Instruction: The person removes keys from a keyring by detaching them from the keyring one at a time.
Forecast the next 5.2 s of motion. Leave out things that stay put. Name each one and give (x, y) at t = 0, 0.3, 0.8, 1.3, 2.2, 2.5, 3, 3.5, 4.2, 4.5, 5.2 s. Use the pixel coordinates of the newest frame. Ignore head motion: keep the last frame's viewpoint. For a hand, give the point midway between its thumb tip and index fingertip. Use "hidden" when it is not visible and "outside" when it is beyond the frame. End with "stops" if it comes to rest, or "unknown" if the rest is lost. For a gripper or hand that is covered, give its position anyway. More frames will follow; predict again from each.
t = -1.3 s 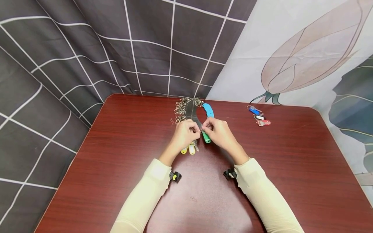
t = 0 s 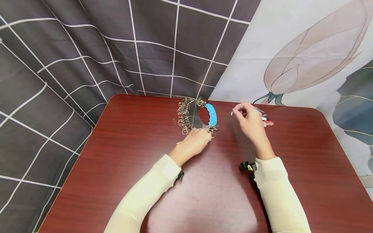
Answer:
key with green tag: (231, 115) (243, 115) (270, 119) (281, 127) (273, 127) (270, 127) stops
key with yellow tag: (195, 149) (195, 149) (195, 149) (195, 149) (195, 149) (195, 149) (195, 149) (194, 148) (201, 151) (200, 145) (201, 142)
left hand: (210, 142) (209, 141) (195, 135) (184, 138) (185, 142) (187, 141) (190, 139) (190, 138) (201, 138) stops
right hand: (238, 109) (251, 109) (281, 111) (291, 121) (263, 127) (245, 126) (209, 139) (202, 144) (209, 145) (208, 141) (204, 139)

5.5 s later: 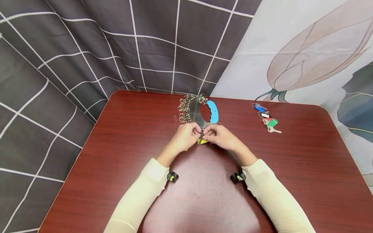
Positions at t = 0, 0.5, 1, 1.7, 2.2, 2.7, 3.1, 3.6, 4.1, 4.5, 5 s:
key with yellow tag: (203, 141) (204, 142) (203, 141) (202, 140) (206, 137) (204, 133) stops
left hand: (201, 134) (206, 138) (206, 140) (203, 132) (202, 131) (203, 127) (205, 129) (203, 130) (201, 132) (204, 130) (203, 130)
right hand: (206, 137) (205, 135) (206, 136) (209, 135) (212, 132) (209, 129) (208, 129) (207, 130) (208, 126) stops

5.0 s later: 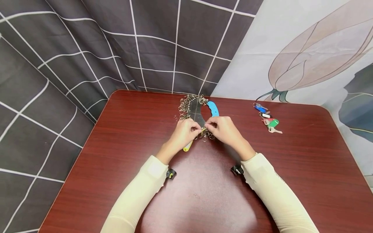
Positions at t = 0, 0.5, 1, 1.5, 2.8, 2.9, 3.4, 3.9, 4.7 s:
key with yellow tag: (203, 132) (204, 132) (204, 132) (209, 124) (280, 129) (284, 131) (286, 136) (283, 136) (277, 135)
left hand: (204, 131) (204, 131) (204, 130) (204, 139) (197, 140) (194, 139) (182, 138) (181, 143) (194, 140)
right hand: (207, 126) (207, 126) (207, 126) (215, 119) (290, 123) (293, 125) (292, 134) (271, 133) (238, 132)

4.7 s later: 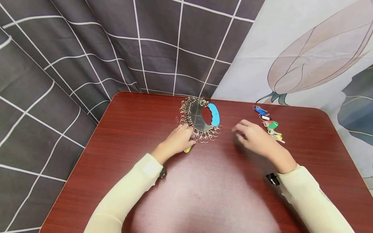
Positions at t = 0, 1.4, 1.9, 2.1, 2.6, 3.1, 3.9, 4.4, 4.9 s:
key with yellow tag: (188, 148) (193, 145) (197, 143) (198, 143) (199, 143) (206, 142) (206, 140) (207, 138) (204, 138)
left hand: (195, 140) (200, 137) (198, 133) (198, 133) (201, 134) (202, 133) (201, 133) (200, 130) (199, 129)
right hand: (238, 133) (201, 137) (205, 135) (206, 134) (205, 131) (203, 133) (209, 131) (207, 129) (204, 131)

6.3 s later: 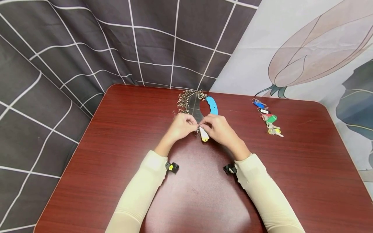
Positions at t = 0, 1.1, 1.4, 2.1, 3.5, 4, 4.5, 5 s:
key with yellow tag: (204, 135) (206, 133) (206, 133) (207, 132) (204, 127) (227, 104) (272, 110) (286, 135)
left hand: (199, 128) (201, 127) (201, 128) (201, 128) (197, 133) (194, 137) (182, 134) (169, 135)
right hand: (203, 125) (205, 125) (204, 125) (206, 124) (211, 121) (238, 99) (283, 102) (296, 130)

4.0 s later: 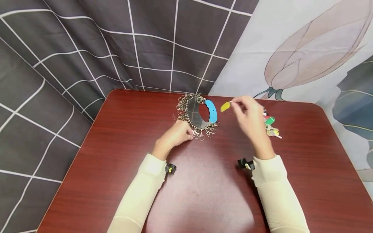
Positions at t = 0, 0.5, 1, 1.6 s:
key with yellow tag: (225, 107) (269, 112) (284, 136) hidden
left hand: (194, 140) (182, 136) (170, 137) (166, 137)
right hand: (236, 102) (280, 104) (293, 131) (267, 139)

